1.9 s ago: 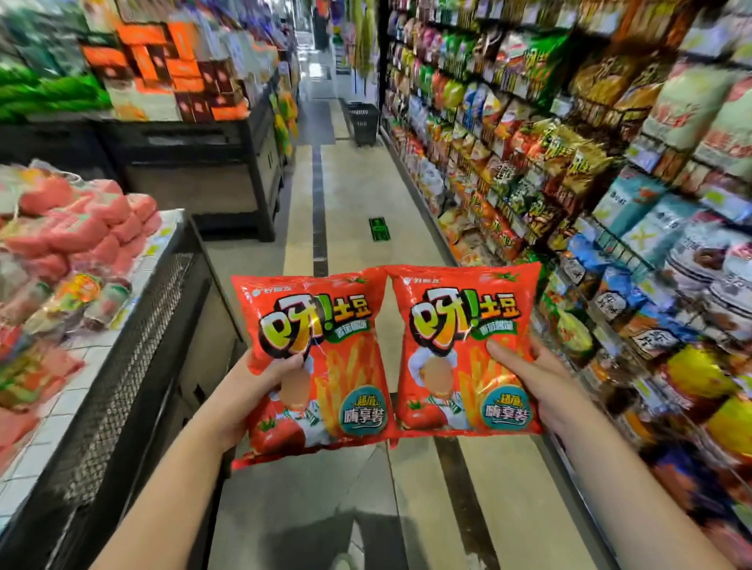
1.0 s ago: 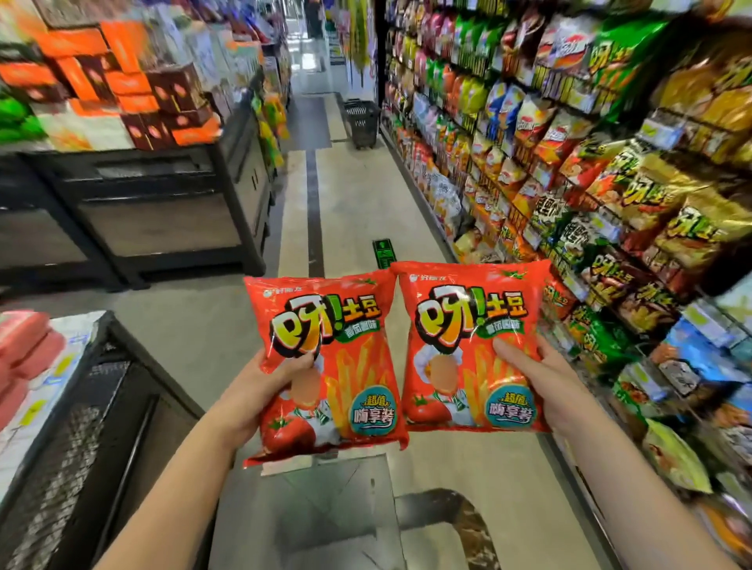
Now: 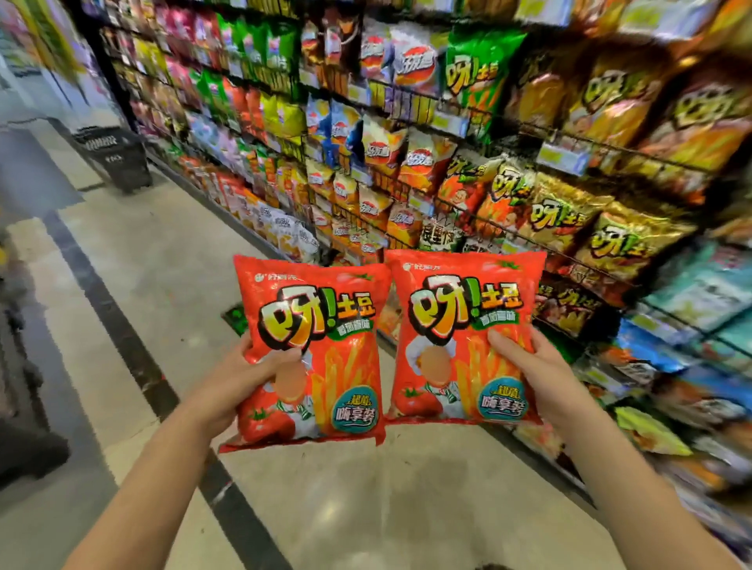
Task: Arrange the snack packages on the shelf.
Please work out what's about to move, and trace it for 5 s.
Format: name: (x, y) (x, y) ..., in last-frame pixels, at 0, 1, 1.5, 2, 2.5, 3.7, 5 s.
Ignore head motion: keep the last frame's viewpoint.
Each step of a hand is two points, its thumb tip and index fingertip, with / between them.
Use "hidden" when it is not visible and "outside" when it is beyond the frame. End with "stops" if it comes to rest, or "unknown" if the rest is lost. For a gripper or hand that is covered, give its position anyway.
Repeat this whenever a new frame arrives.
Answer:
red tomato potato-stick bag: (463, 337) (673, 189) (748, 57) outside outside outside outside
red tomato potato-stick bag: (310, 353) (524, 145) (556, 27) outside outside outside outside
left hand: (307, 355)/(294, 329) (514, 134)/(511, 129) (540, 6)/(552, 10) outside outside outside outside
right hand: (489, 336)/(492, 321) (694, 170)/(715, 186) (745, 35)/outside outside outside outside outside

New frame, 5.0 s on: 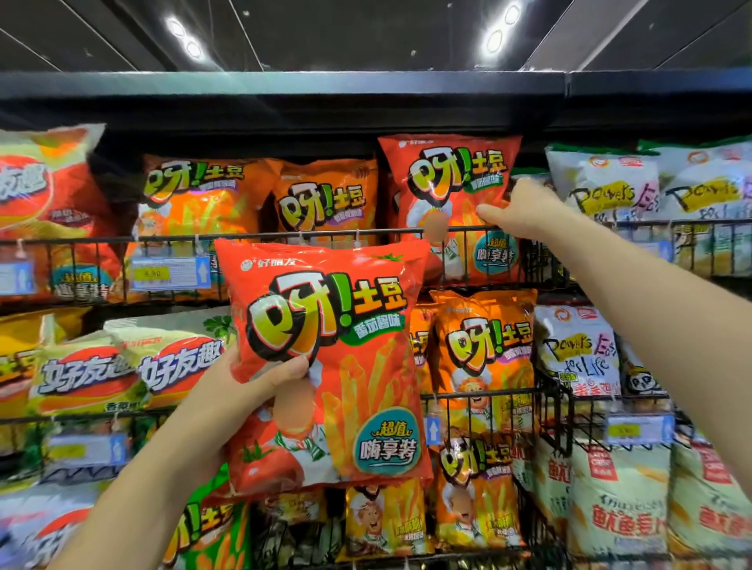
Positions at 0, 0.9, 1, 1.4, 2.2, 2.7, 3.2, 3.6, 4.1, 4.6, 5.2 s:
red tomato potato-stick bag: (327, 364) (329, 104) (325, 101) (323, 117) (328, 212) (325, 220) (328, 220) (332, 221) (325, 220) stops
left hand: (314, 368)/(303, 359) (311, 114)/(284, 91) (305, 122)/(275, 86) (299, 144)/(273, 101) (304, 184)/(272, 172) (299, 199)/(251, 180) (376, 211)/(361, 155) (378, 217)/(358, 159) (357, 209)/(344, 168) (407, 406)/(416, 348) (403, 363)/(408, 323)
right hand: (474, 205)/(513, 202) (375, 104)/(398, 108) (363, 110)/(391, 99) (360, 142)/(383, 126) (360, 184)/(390, 190) (352, 198)/(383, 203) (401, 206)/(420, 144) (413, 213)/(437, 150) (435, 204)/(455, 167) (467, 364)/(478, 314) (466, 368)/(483, 311)

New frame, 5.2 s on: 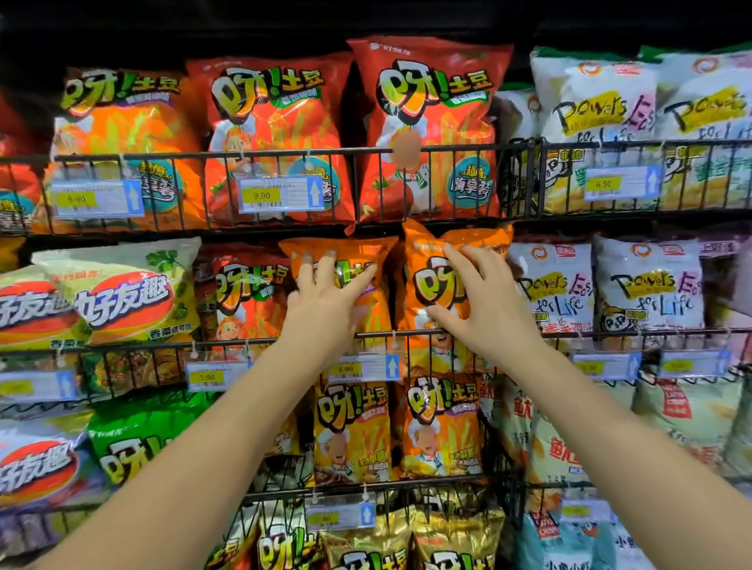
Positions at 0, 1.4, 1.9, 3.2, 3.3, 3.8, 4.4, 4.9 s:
left hand: (363, 300)/(370, 259) (419, 497)/(407, 428) (592, 416)/(572, 336) outside outside outside outside outside
right hand: (430, 305)/(450, 246) (464, 496)/(474, 431) (662, 433)/(678, 359) outside outside outside outside outside

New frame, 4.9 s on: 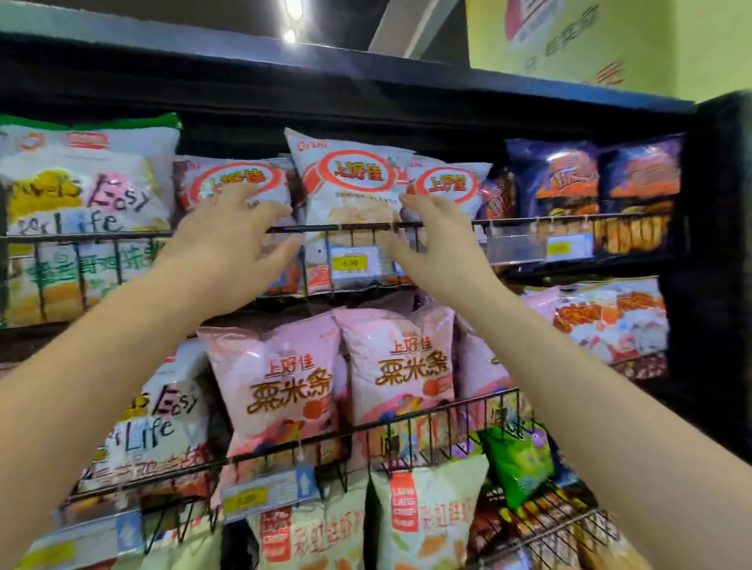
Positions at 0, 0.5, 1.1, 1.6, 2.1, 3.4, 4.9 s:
green onion rings bag: (519, 464) (519, 464) (519, 464) (519, 464) (519, 464) (519, 464) (514, 441)
left hand: (300, 234)/(282, 207) (511, 353)/(466, 321) (609, 399)/(573, 353) (635, 352)/(623, 307) (611, 349)/(596, 295) (643, 369)/(625, 331) (531, 458)/(477, 427)
right hand: (386, 239)/(401, 202) (560, 353)/(557, 310) (650, 387)/(638, 339) (659, 349)/(654, 305) (617, 346)/(607, 285) (648, 373)/(641, 328) (538, 438)/(543, 416)

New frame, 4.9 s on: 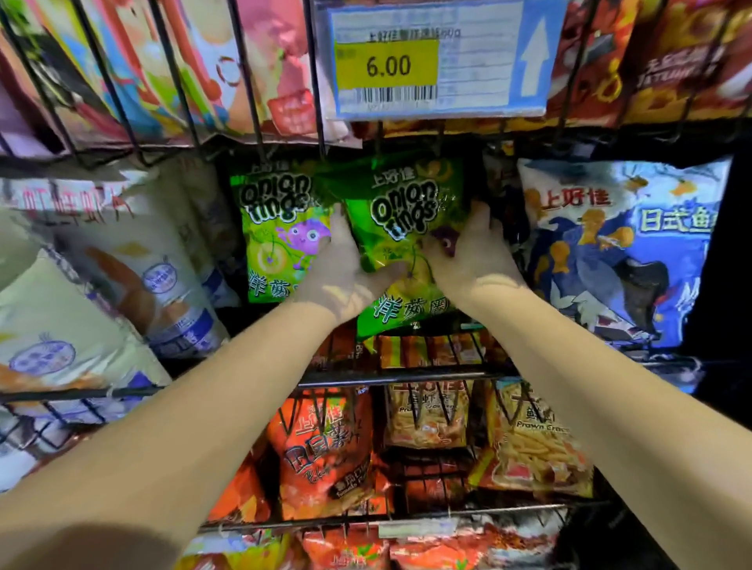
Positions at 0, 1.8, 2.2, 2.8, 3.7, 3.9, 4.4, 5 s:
green onion rings bag: (402, 241) (415, 237) (416, 227) (408, 239) (388, 241) stops
blue fish cracker bag: (617, 253) (617, 253) (617, 253) (662, 248) (591, 249) (589, 253) (592, 256) (563, 312)
right hand: (431, 237)/(472, 208) (407, 277)/(420, 178) (406, 281)/(415, 185) (549, 282)/(561, 204) (572, 290)/(702, 184) (559, 290)/(682, 185) (581, 309)/(699, 195) (629, 433)/(724, 337)

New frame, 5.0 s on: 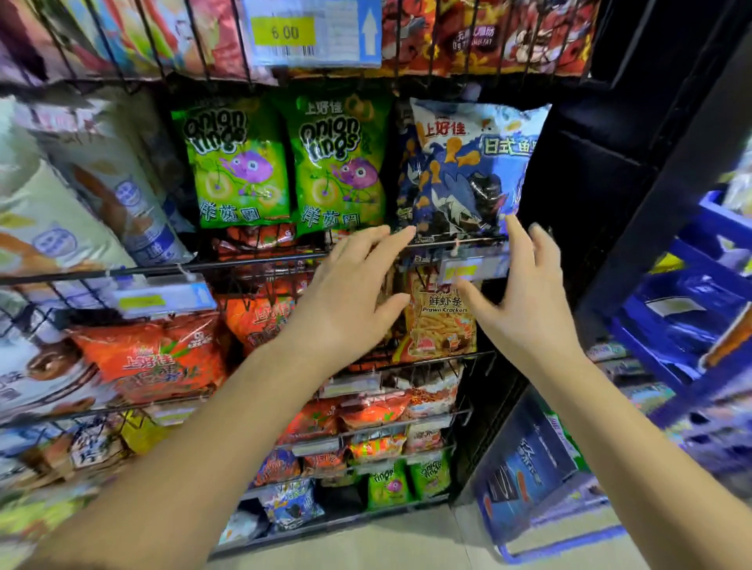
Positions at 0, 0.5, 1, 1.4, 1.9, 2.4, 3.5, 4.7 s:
yellow prawn crackers bag: (437, 317) (437, 317) (444, 306) (442, 300) (442, 301) (435, 296) (442, 302) (413, 315)
red-orange potato chips bag: (261, 320) (261, 320) (261, 320) (261, 320) (261, 320) (261, 320) (261, 320) (280, 328)
left hand: (405, 292)/(406, 222) (432, 361)/(432, 304) (427, 336)/(388, 325) (441, 336)/(402, 297) (439, 334)/(406, 295) (433, 320)/(400, 286) (436, 333)/(398, 293) (275, 371)/(228, 335)
right hand: (460, 278)/(514, 217) (456, 349)/(496, 295) (454, 334)/(488, 293) (452, 324)/(476, 299) (449, 321)/(468, 292) (445, 310)/(463, 278) (454, 326)/(478, 285) (294, 360)/(327, 326)

